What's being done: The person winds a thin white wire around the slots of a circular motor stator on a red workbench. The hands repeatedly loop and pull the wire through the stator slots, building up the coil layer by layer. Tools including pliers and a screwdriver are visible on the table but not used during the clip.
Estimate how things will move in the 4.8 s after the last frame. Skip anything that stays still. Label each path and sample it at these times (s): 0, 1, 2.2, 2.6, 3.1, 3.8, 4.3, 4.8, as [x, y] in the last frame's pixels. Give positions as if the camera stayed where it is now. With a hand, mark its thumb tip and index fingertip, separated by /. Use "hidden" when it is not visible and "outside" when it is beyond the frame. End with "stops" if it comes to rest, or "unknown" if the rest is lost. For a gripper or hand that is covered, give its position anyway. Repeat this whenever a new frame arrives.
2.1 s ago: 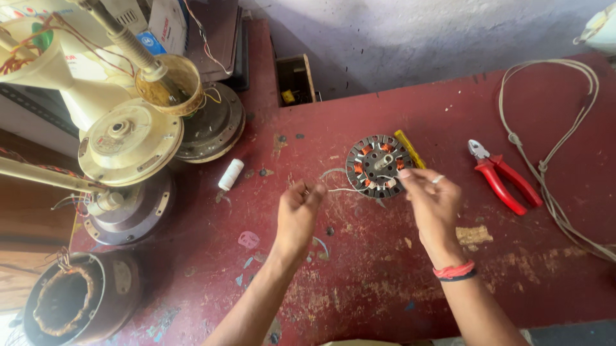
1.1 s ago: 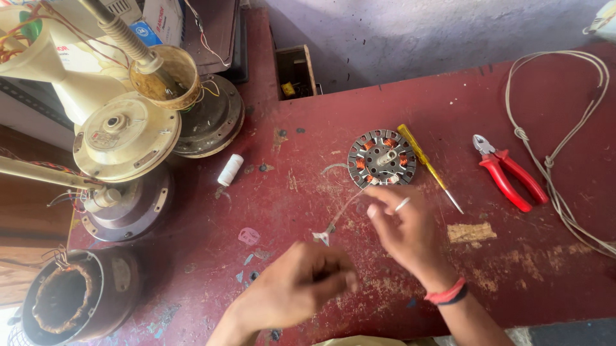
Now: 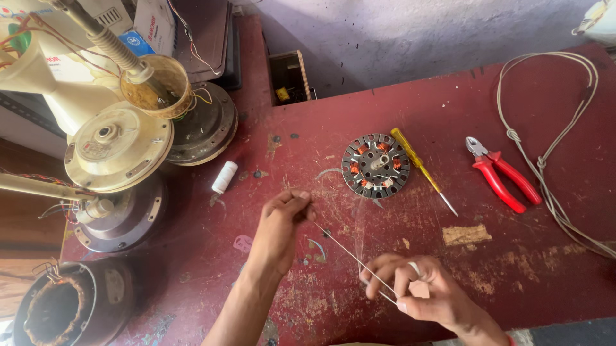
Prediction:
thin white wire: [354, 258] [382, 263] [381, 267] [383, 265] [372, 279] [375, 269] [339, 280] [337, 278]
left hand: [305, 196]/[313, 203] [346, 205]/[347, 219] [344, 197]/[345, 212] [344, 195]/[346, 206] [345, 210]/[347, 219] [349, 205]/[348, 207] [349, 201]/[347, 202] [350, 199]/[350, 194]
right hand: [389, 306]/[401, 309] [406, 288]/[418, 289] [407, 293]/[417, 293] [406, 294]/[416, 293] [383, 293]/[397, 299] [391, 285]/[395, 274] [394, 221]/[396, 213] [367, 173]/[375, 170]

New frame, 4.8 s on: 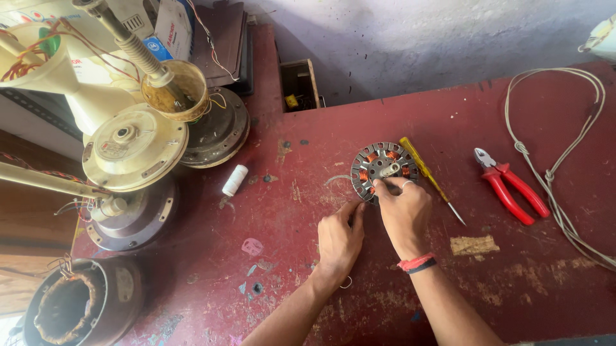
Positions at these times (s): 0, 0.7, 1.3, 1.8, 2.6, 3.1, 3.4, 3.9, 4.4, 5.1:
thin white wire: [347, 284] [364, 225] [357, 207] [360, 218] [363, 232] [365, 247] [362, 250] [354, 245] [340, 273] [375, 220]
left hand: [361, 206]/[361, 201] [356, 253]/[359, 254] [344, 218]/[340, 210] [351, 206]/[363, 211] [337, 268]/[348, 235] [323, 319]/[350, 295] [310, 289]/[322, 289] [353, 233]/[348, 228] [362, 216]/[369, 212] [360, 216]/[367, 210]
right hand: [378, 181]/[386, 178] [377, 213]/[378, 212] [362, 240]/[362, 237] [364, 237]/[361, 235] [395, 227]/[395, 217] [370, 233]/[366, 234] [362, 255]/[361, 259] [333, 316]/[335, 319] outside [398, 203]/[393, 191]

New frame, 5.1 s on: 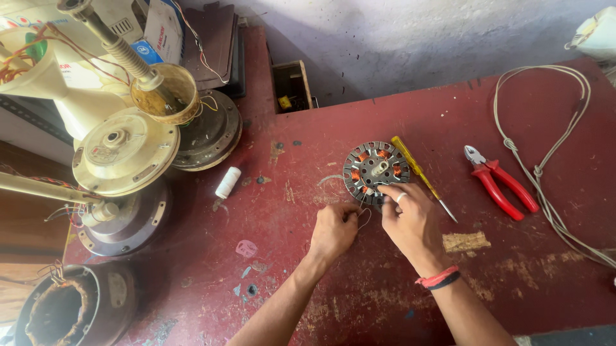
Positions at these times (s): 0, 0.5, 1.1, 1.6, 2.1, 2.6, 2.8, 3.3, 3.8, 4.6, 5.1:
thin white wire: [367, 217] [365, 217] [363, 221] [361, 212] [363, 219] [360, 212] [361, 214] [361, 222] [364, 221] [344, 238] [289, 276]
left hand: [352, 214]/[359, 207] [352, 212]/[360, 207] [352, 215]/[360, 207] [351, 211]/[356, 200] [351, 213]/[359, 204] [349, 212]/[359, 207] [350, 213]/[359, 207] [349, 213]/[358, 206] [352, 213]/[361, 206] [323, 290]/[324, 295] [176, 271]/[182, 249]
right hand: [389, 199]/[383, 187] [369, 194]/[371, 184] [371, 196]/[371, 183] [370, 194]/[372, 184] [365, 192]/[369, 183] [368, 192]/[370, 185] [368, 193]/[370, 186] [366, 194]/[368, 184] [367, 191]/[369, 183] [371, 199]/[373, 199] [323, 286]/[324, 287]

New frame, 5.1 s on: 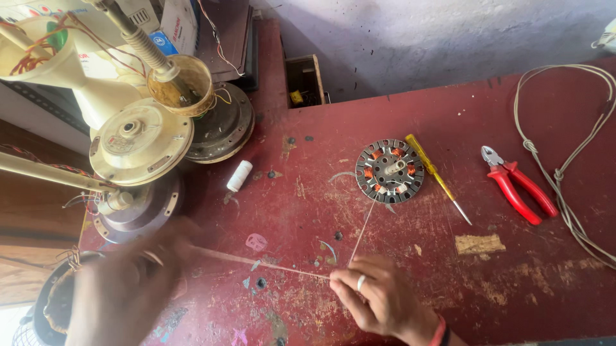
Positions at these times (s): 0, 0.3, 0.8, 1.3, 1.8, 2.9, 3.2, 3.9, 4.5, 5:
thin white wire: [303, 273] [369, 247] [423, 265] [444, 232] [347, 220] [325, 218] [338, 219] [371, 273] [386, 263] [384, 265]
left hand: [193, 263]/[199, 242] [285, 283]/[300, 263] [392, 276]/[400, 236] [361, 256]/[356, 262] [401, 255]/[404, 226] [378, 262]/[376, 274] [392, 272]/[395, 286] [348, 214]/[355, 226] [357, 206]/[363, 223] [361, 208]/[370, 218]
right hand: [336, 284]/[336, 285] [358, 288]/[352, 303] [454, 318]/[440, 300] [597, 202]/[570, 209] [411, 246]/[404, 242] [412, 227]/[413, 224] [379, 244]/[373, 217] [383, 281]/[385, 281] [393, 275]/[397, 275] [390, 277]/[394, 279]

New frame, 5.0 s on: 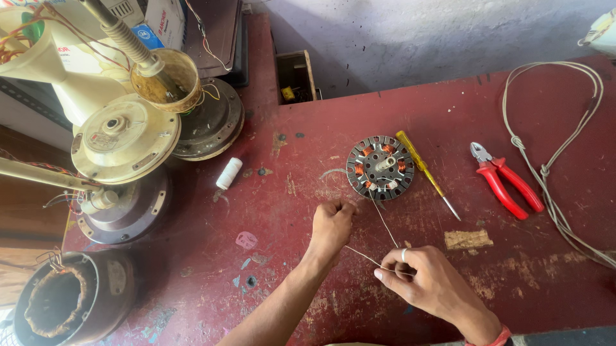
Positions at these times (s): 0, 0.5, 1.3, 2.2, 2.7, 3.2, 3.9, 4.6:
thin white wire: [372, 261] [393, 289] [390, 290] [373, 275] [360, 229] [354, 200] [343, 220] [355, 221]
left hand: [350, 205]/[359, 215] [355, 201]/[362, 211] [361, 197]/[366, 203] [358, 206]/[365, 209] [340, 212]/[350, 213] [342, 204]/[352, 216] [326, 215]/[340, 222] [346, 227]/[350, 236]
right hand: [378, 273]/[382, 275] [405, 230]/[410, 222] [390, 178]/[393, 177] [393, 168]/[393, 169] [356, 202]/[351, 202] [357, 230]/[354, 225] [357, 216]/[350, 211] [354, 213]/[355, 210]

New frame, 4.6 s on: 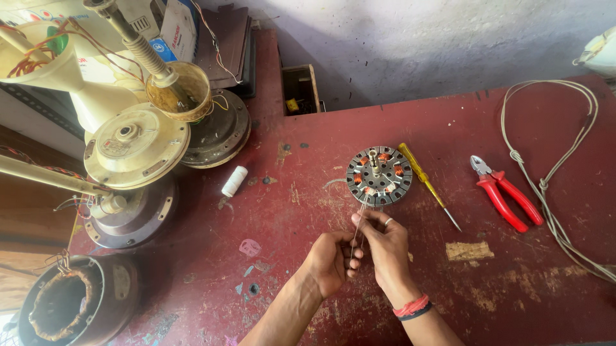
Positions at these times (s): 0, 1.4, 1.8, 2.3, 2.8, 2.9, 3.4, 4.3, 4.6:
thin white wire: [357, 229] [345, 238] [341, 216] [347, 233] [338, 246] [338, 248] [349, 253] [346, 227] [344, 227]
left hand: [348, 234]/[352, 243] [342, 224]/[343, 227] [334, 222]/[343, 222] [331, 251]/[345, 250] [315, 269]/[325, 275] [314, 272]/[323, 279] [323, 280]/[337, 285] [360, 197]/[356, 190] [360, 196]/[356, 189]
right hand: [356, 220]/[357, 218] [326, 293]/[329, 294] [330, 322]/[328, 311] unknown

